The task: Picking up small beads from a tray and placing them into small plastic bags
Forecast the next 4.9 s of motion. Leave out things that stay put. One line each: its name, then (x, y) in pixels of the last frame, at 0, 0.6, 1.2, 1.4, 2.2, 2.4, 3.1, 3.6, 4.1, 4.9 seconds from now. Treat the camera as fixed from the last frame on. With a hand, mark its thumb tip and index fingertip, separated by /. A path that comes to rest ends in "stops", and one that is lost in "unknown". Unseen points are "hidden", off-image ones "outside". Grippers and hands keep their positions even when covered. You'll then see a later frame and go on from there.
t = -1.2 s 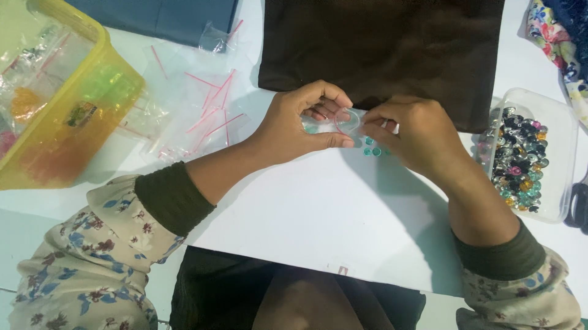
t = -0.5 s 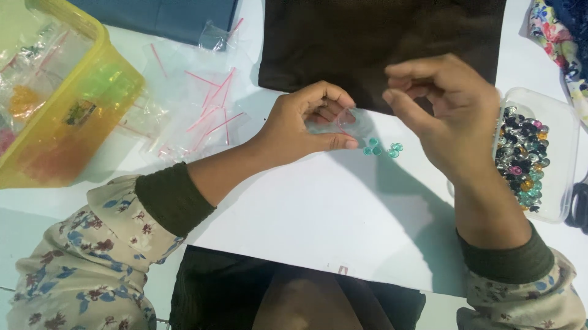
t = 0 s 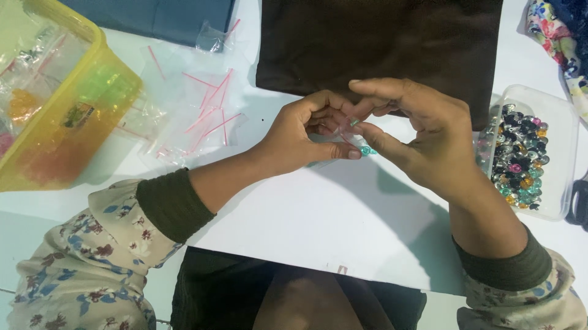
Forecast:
teal bead: (396, 158) (396, 158) (396, 158) (396, 158) (396, 158) (396, 158) (382, 137) (373, 122) hidden hidden
right hand: (355, 128)/(357, 86) (390, 108)/(384, 101) (412, 163)/(408, 161) (405, 160)/(403, 159) (367, 139)/(368, 117) (383, 130)/(386, 124) (396, 157)/(396, 158) (367, 131)/(373, 116) (378, 123)/(378, 116) (379, 140)/(376, 135)

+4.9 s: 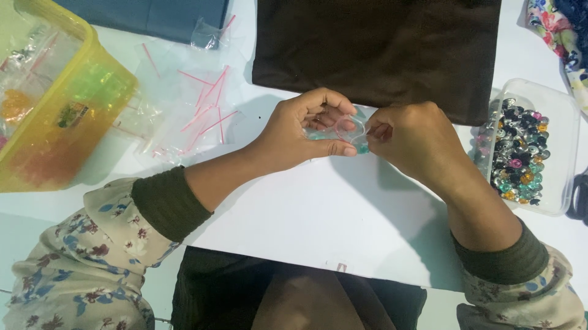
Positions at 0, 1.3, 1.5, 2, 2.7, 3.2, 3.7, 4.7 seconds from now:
teal bead: (362, 148) (362, 148) (362, 148) (362, 148) (362, 148) (364, 151) (371, 103) hidden
teal bead: (373, 146) (373, 146) (375, 147) (376, 109) hidden hidden hidden hidden
left hand: (356, 154)/(351, 113) (356, 154)/(351, 113) (356, 154)/(351, 113) (355, 154)/(351, 115) (356, 151)/(351, 117) (356, 149)/(353, 111) (352, 143)/(358, 108) (350, 144)/(368, 123)
right hand: (377, 136)/(374, 131) (385, 153)/(376, 143) (382, 157)/(378, 147) (379, 115)/(373, 104) (381, 124)/(371, 118) (372, 156)/(369, 148) (371, 107)/(370, 94) (366, 130)/(365, 119)

